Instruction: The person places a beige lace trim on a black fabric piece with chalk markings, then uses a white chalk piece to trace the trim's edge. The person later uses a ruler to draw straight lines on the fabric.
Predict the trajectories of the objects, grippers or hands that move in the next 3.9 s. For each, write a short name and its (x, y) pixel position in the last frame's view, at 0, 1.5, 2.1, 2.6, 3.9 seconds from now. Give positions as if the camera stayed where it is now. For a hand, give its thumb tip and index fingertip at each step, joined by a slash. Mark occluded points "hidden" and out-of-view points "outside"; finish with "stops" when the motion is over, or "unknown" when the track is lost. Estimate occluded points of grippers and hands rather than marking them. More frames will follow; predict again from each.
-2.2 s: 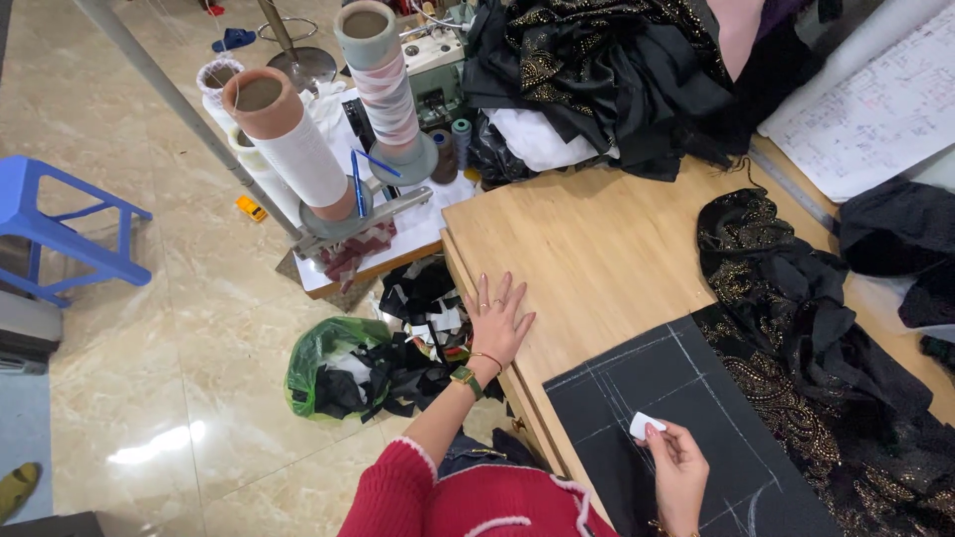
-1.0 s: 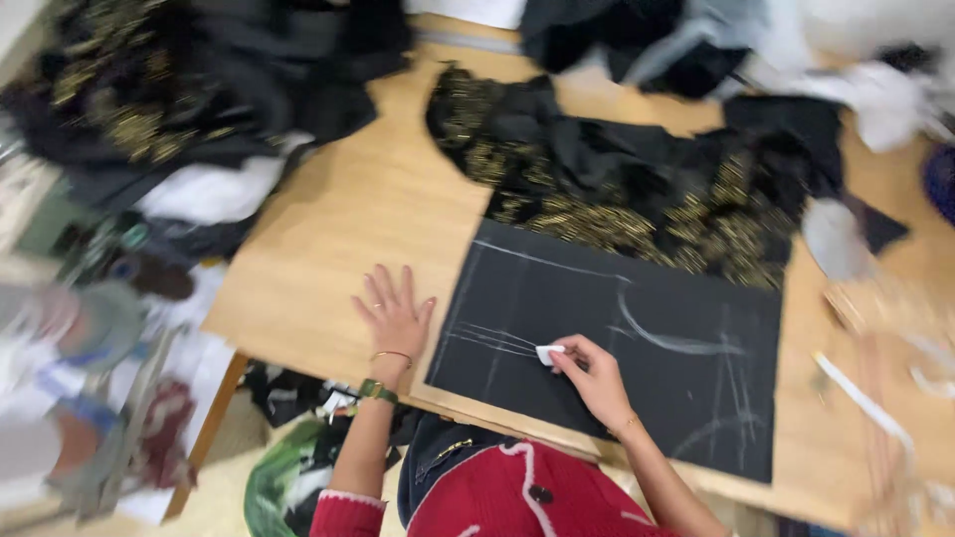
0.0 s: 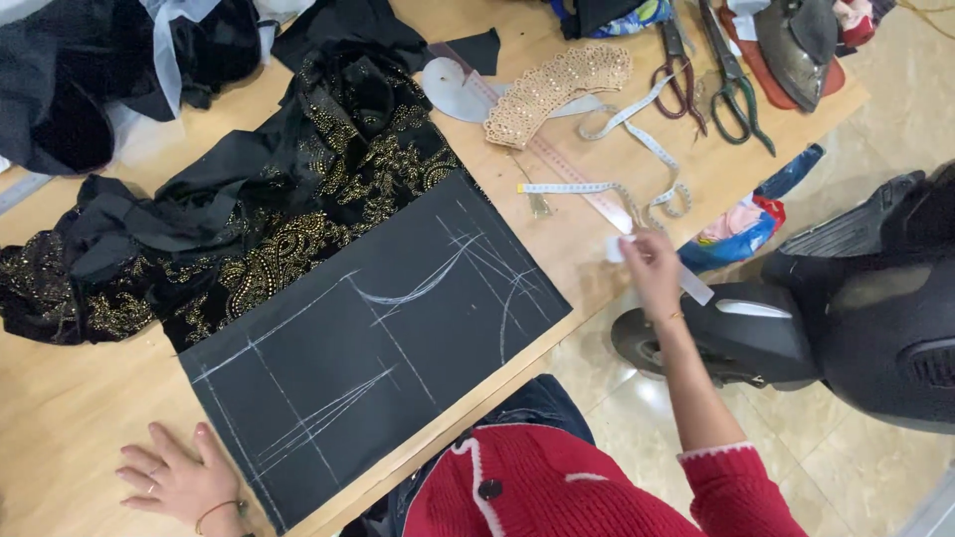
white tailor's chalk: (618, 248) (661, 273) (630, 263) (602, 265) (355, 485)
long clear ruler with red markings: (604, 206) (570, 173) (562, 150) (518, 151) (176, 435)
left hand: (200, 429)/(149, 428) (210, 500)/(175, 499) (214, 505)/(179, 506) (211, 507)/(177, 510) outside/(125, 525)
right hand: (623, 240)/(627, 239) (662, 261)/(673, 282) (637, 251)/(638, 264) (609, 257)/(608, 258) (352, 476)/(353, 475)

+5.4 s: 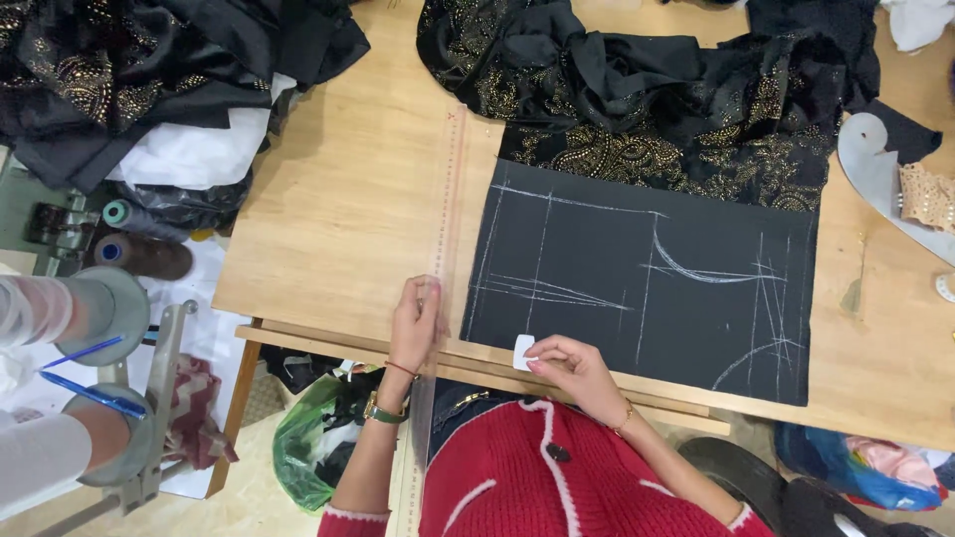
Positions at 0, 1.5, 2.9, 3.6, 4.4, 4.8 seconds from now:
white tailor's chalk: (524, 352) (538, 324) (494, 238) (536, 366) (547, 368) (563, 369)
long clear ruler with red markings: (431, 316) (453, 315) (458, 321) (409, 321) (381, 205) (401, 161)
left hand: (433, 287)/(438, 284) (471, 276)/(464, 243) (476, 275)/(466, 242) (423, 275)/(407, 243) (388, 159)/(377, 131) (423, 153)/(402, 124)
right hand: (529, 365)/(525, 352) (545, 327)/(543, 322) (495, 241)/(493, 227) (543, 370)/(541, 363) (552, 368)/(550, 367) (569, 369)/(565, 371)

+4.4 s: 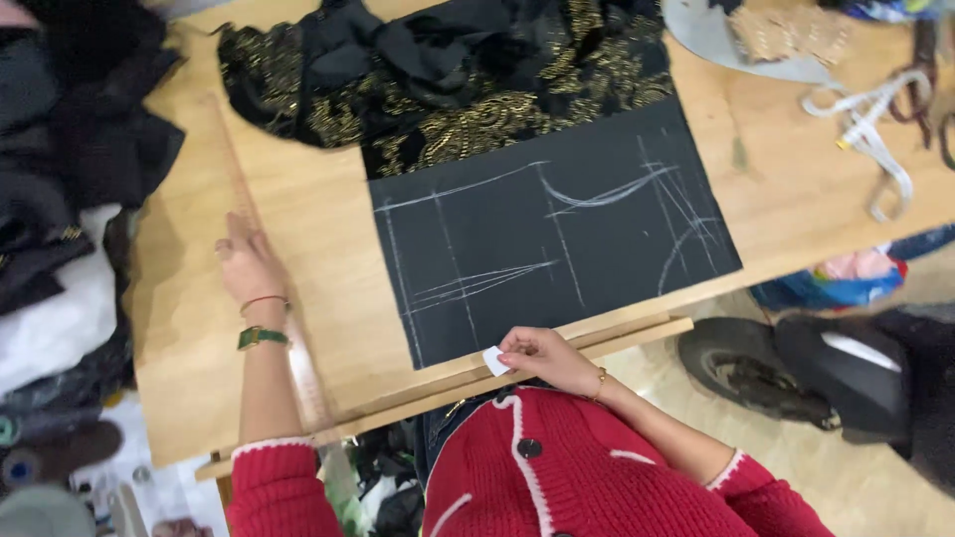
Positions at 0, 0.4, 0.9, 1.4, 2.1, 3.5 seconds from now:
white tailor's chalk: (495, 359) (510, 353) (539, 325) (563, 170) (557, 175) (629, 209)
long clear ruler with red markings: (269, 283) (260, 236) (272, 233) stops
left hand: (257, 233)/(232, 213) (286, 213)/(248, 196) (508, 251)/(498, 214) (553, 209)/(549, 174) (547, 202)/(545, 178) (518, 214)/(510, 176)
right hand: (500, 358)/(499, 357) (514, 351)/(513, 353) (546, 326)/(541, 324) (571, 174)/(570, 170) (562, 177)/(562, 171) (635, 209)/(636, 214)

